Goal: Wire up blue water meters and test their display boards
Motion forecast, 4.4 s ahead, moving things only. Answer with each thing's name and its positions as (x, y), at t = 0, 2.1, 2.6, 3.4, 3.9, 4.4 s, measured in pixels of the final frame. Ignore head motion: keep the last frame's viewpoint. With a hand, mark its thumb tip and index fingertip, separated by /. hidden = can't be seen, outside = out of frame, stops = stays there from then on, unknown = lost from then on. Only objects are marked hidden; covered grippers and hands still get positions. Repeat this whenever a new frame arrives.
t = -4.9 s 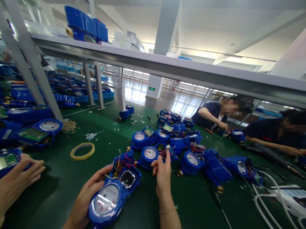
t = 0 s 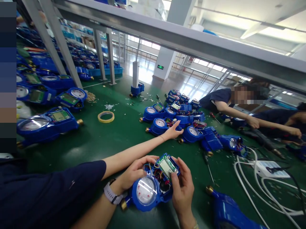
blue water meter with display board: (153, 186) (154, 186) (156, 187) (155, 183) (155, 183) (151, 172)
left hand: (173, 127)/(181, 128) (183, 131)/(187, 127) (176, 127)/(173, 133) (174, 136)/(181, 139) (145, 172)/(156, 164) (143, 161)/(150, 152)
right hand: (173, 172)/(177, 159) (171, 177)/(184, 165) (172, 192)/(174, 176) (172, 188)/(171, 173) (171, 186)/(169, 174) (167, 168)/(164, 162)

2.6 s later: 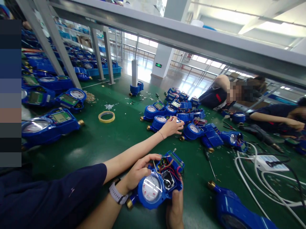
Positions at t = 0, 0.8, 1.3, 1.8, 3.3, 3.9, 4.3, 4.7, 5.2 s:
blue water meter with display board: (159, 184) (158, 180) (159, 180) (154, 169) (146, 151) stops
blue water meter with display board: (235, 210) (235, 210) (235, 210) (235, 210) (235, 210) outside (238, 228) outside outside
left hand: (177, 125)/(174, 131) (175, 133)/(182, 137) (148, 170)/(159, 162) (146, 160)/(152, 151) (204, 223)/(207, 205) (212, 201)/(212, 183) (195, 215)/(191, 179) outside/(199, 200) (209, 221)/(212, 228)
right hand: (175, 188)/(176, 173) (175, 184)/(173, 171) (174, 183)/(171, 171) (170, 165)/(166, 160) outside outside/(237, 214) outside outside outside

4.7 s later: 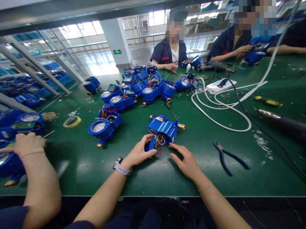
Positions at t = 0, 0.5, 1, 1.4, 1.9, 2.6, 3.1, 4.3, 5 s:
left hand: (157, 150)/(155, 135) (156, 140)/(164, 144) (157, 142)/(164, 143) (162, 148)/(166, 151) (164, 149)/(167, 151) (152, 139)/(153, 135) (152, 138)/(152, 144) (163, 153)/(163, 154) (172, 148)/(169, 146)
right hand: (171, 154)/(168, 144) (168, 160)/(167, 146) (168, 158)/(170, 145) (169, 156)/(171, 144) (172, 152)/(173, 144) (172, 153)/(173, 144) (174, 153)/(174, 144) (179, 151)/(178, 143) (175, 153)/(174, 143)

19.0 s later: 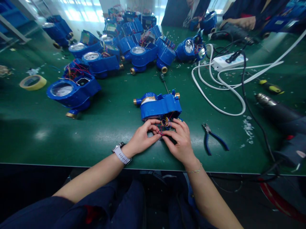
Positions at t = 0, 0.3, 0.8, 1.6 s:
left hand: (161, 135)/(161, 123) (161, 135)/(161, 129) (161, 133)/(163, 122) (161, 135)/(163, 132)

